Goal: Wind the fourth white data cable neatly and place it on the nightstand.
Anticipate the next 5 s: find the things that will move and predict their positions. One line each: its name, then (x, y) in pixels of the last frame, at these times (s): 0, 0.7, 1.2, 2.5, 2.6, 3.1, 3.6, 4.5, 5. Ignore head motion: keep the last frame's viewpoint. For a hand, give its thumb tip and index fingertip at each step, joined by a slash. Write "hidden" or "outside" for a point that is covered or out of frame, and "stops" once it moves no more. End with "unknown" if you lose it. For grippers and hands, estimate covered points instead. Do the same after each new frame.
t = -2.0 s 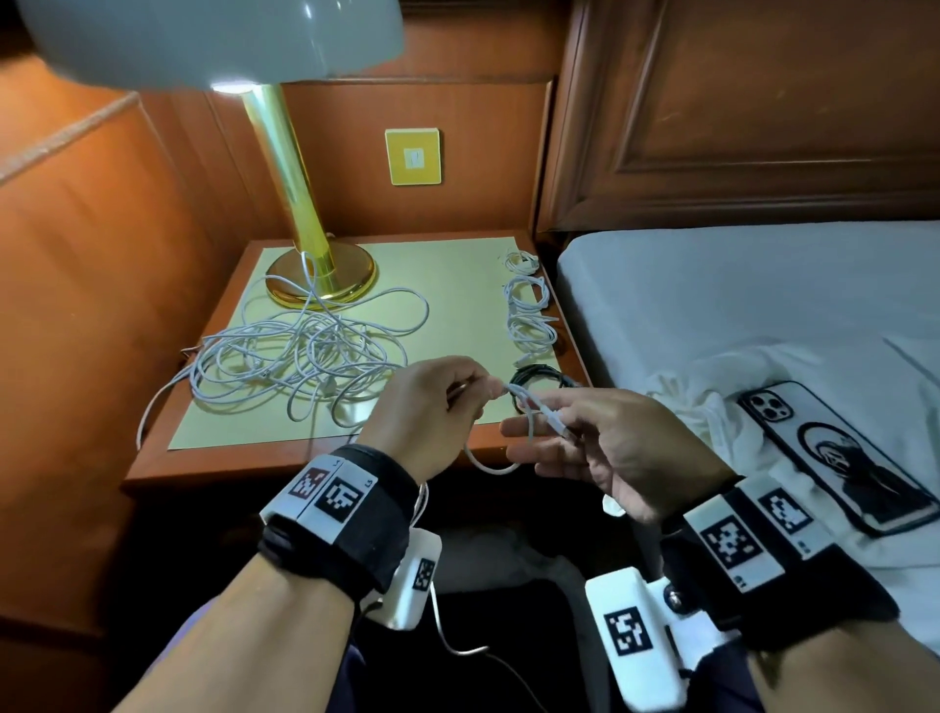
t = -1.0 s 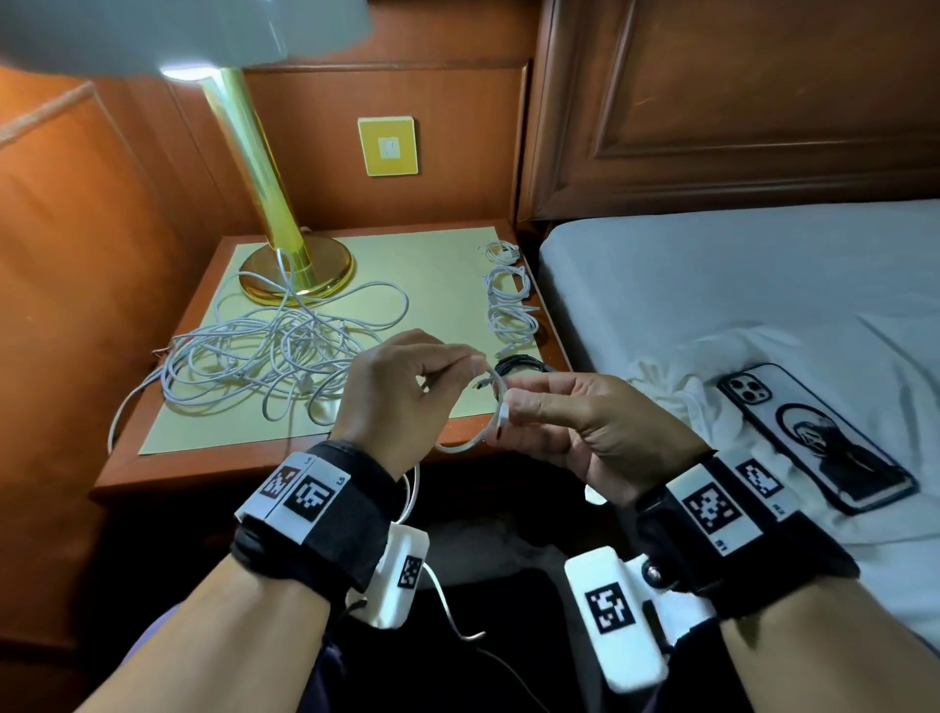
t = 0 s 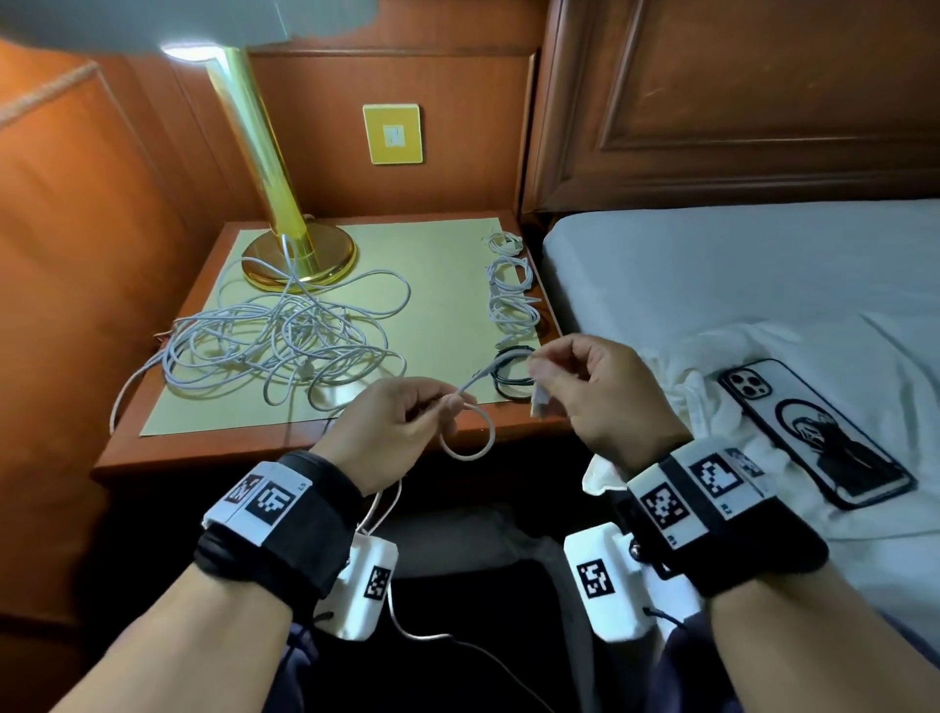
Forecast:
white data cable: (477, 400) (473, 383) (467, 399) (471, 396) (510, 359) (499, 350) (476, 393) (487, 371) (483, 378)
left hand: (461, 395)/(470, 416) (454, 366)/(439, 420) (445, 366)/(449, 367) (462, 352)/(449, 377) (442, 351)/(439, 371) (446, 399)/(464, 399) (456, 368)/(455, 349) (485, 369)/(477, 373) (455, 345)/(486, 326)
right hand: (526, 360)/(528, 367) (474, 388)/(498, 389) (470, 420)/(468, 410) (499, 352)/(484, 384) (542, 321)/(532, 347) (523, 322)/(505, 359) (495, 355)/(490, 394) (519, 328)/(525, 368) (518, 328)/(512, 382)

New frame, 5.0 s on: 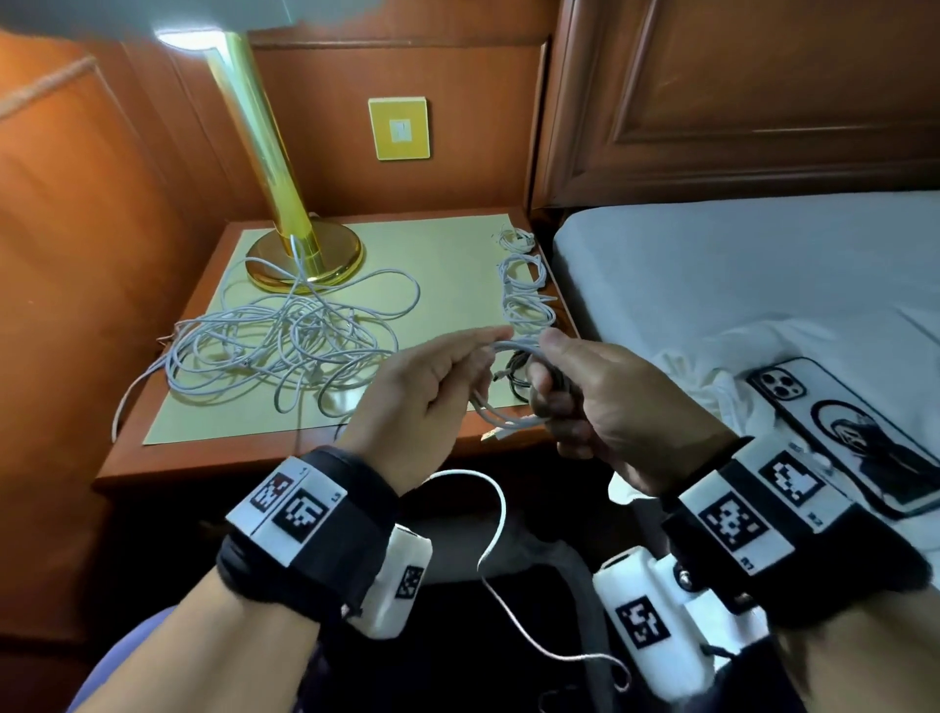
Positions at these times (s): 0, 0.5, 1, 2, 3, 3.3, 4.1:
white data cable: (507, 382) (504, 368) (543, 316) (501, 414) (500, 406) (503, 405) (509, 386)
left hand: (477, 347)/(509, 326) (466, 315)/(481, 330) (426, 360)/(407, 369) (453, 363)/(474, 343) (460, 371)/(477, 390) (480, 375)/(478, 359) (479, 386)/(472, 390)
right hand: (544, 328)/(540, 387) (549, 321)/(564, 363) (600, 290)/(588, 331) (524, 340)/(552, 400) (526, 330)/(554, 393) (515, 336)/(512, 403) (535, 319)/(547, 387)

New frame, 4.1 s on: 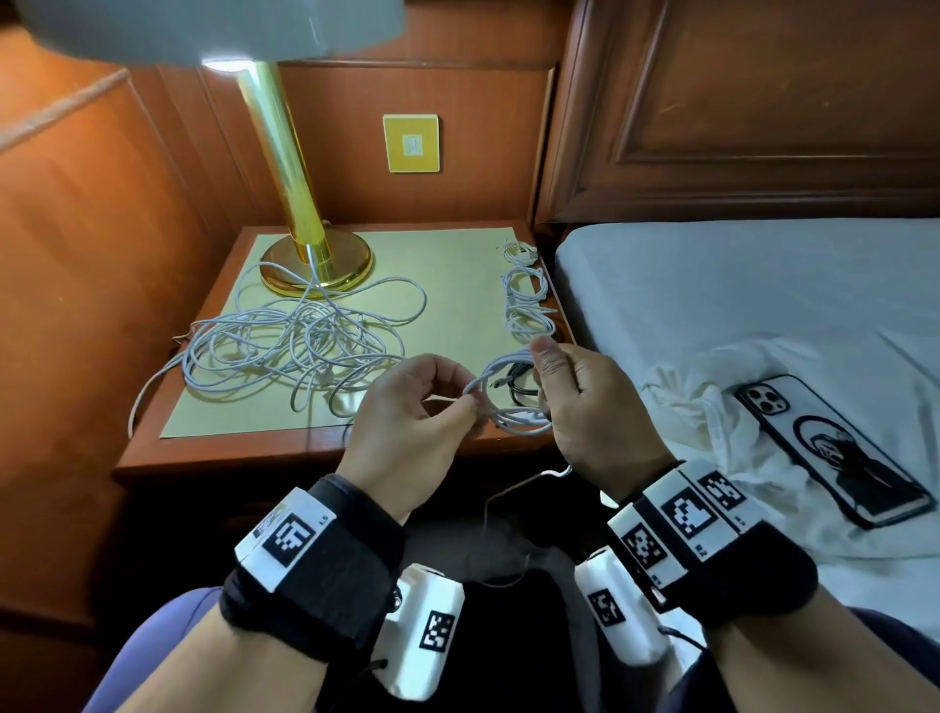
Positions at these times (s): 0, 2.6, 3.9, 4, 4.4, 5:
white data cable: (511, 393) (292, 332) (431, 420) (438, 422) (497, 424) (501, 410)
left hand: (483, 392)/(477, 395) outside unknown
right hand: (537, 332)/(545, 394) (649, 79)/(693, 183) (455, 377)/(442, 408) (470, 373)/(453, 407) (538, 356)/(527, 411) (543, 355)/(552, 402)

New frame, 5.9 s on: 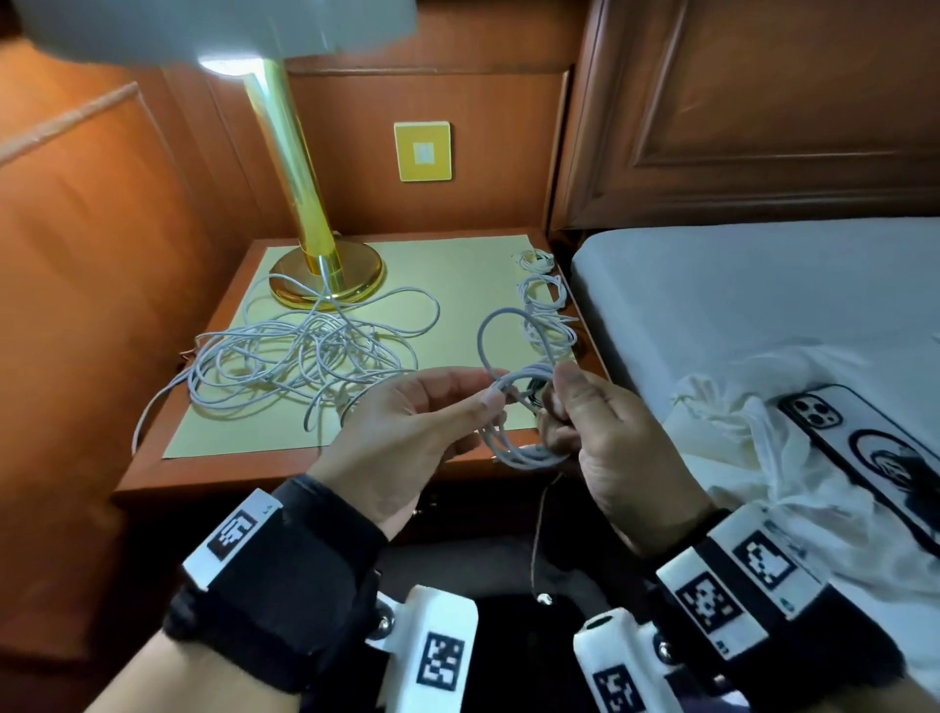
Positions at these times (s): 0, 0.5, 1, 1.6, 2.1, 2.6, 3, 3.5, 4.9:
white data cable: (523, 412) (518, 392) (676, 331) (599, 334) (600, 337) (525, 407) (508, 441) (535, 390) (601, 338)
left hand: (499, 397)/(512, 387) (522, 418)/(520, 359) (481, 387)/(494, 399) (441, 402)/(352, 442) (427, 404)/(429, 422) (514, 429)/(513, 433) (477, 364)/(463, 369) (506, 367)/(520, 332) (422, 399)/(466, 382)
right hand: (558, 355)/(564, 422) (559, 367)/(542, 410) (755, 291)/(714, 344) (618, 337)/(614, 347) (625, 329)/(603, 359) (538, 373)/(529, 426) (549, 361)/(536, 435) (584, 340)/(573, 404) (668, 318)/(644, 355)

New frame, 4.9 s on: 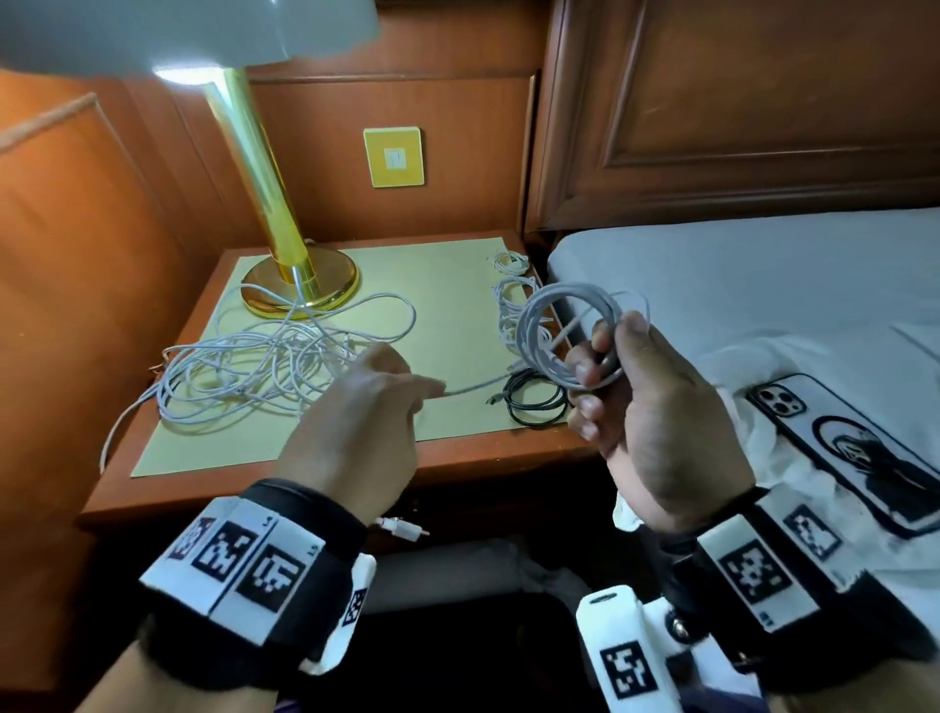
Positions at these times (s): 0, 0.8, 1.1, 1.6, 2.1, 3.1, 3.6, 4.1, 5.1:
white data cable: (567, 337) (577, 357) (545, 356) (507, 380) (461, 443) (504, 443) (517, 428) (534, 426) (559, 400)
left hand: (395, 403)/(438, 385) (282, 380)/(301, 376) (271, 386)/(288, 372) (406, 443)/(428, 445) (417, 416)/(442, 409) (506, 421)/(484, 393) (506, 441)/(516, 427) (547, 457)/(561, 426) (494, 405)/(512, 412)
right hand: (628, 314)/(606, 351) (625, 356)/(598, 350) (590, 352)/(555, 345) (522, 389)/(513, 408) (486, 410)/(486, 474) (550, 347)/(540, 437) (568, 338)/(551, 430) (582, 334)/(561, 413) (621, 321)/(587, 391)

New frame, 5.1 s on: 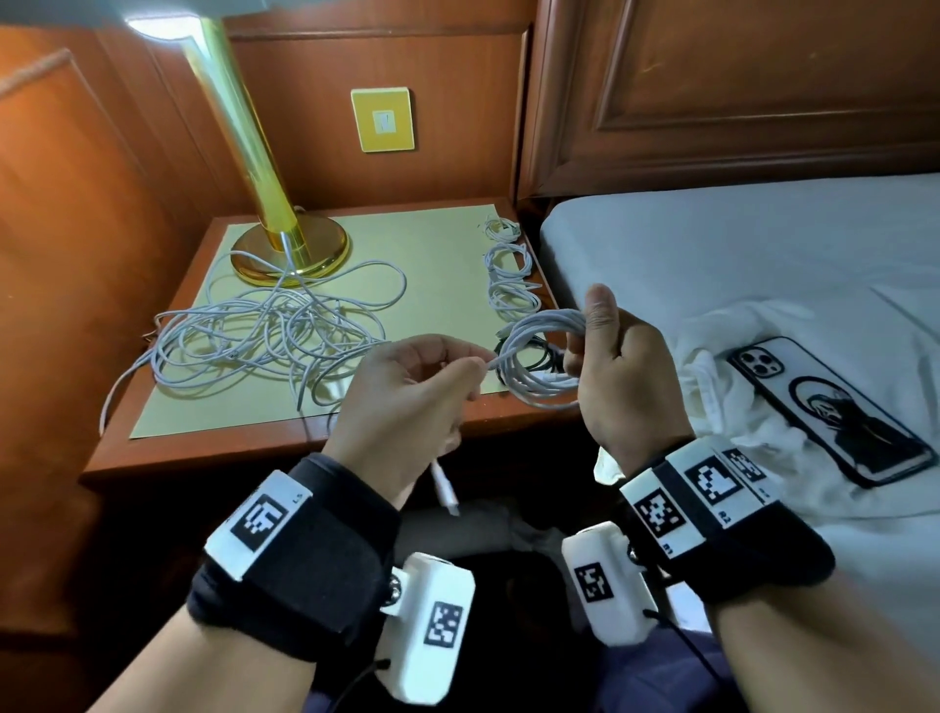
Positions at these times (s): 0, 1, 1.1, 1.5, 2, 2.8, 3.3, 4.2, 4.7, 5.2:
white data cable: (539, 357) (497, 367) (498, 366) (493, 352) (504, 345) (495, 347) (492, 341) (533, 313) (509, 325) (519, 341)
left hand: (476, 363)/(494, 369) (506, 366)/(501, 357) (509, 365)/(507, 353) (500, 348)/(499, 332) (514, 347)/(504, 336) (497, 353)/(496, 323) (485, 352)/(484, 326) (473, 326)/(481, 320) (479, 339)/(476, 348) (494, 339)/(490, 343)
right hand: (601, 280)/(568, 350) (541, 300)/(513, 370) (544, 293)/(524, 368) (521, 313)/(509, 337) (537, 317)/(521, 330) (521, 345)/(509, 295) (504, 352)/(513, 350) (578, 304)/(599, 309) (563, 298)/(572, 323) (548, 327)/(526, 334)

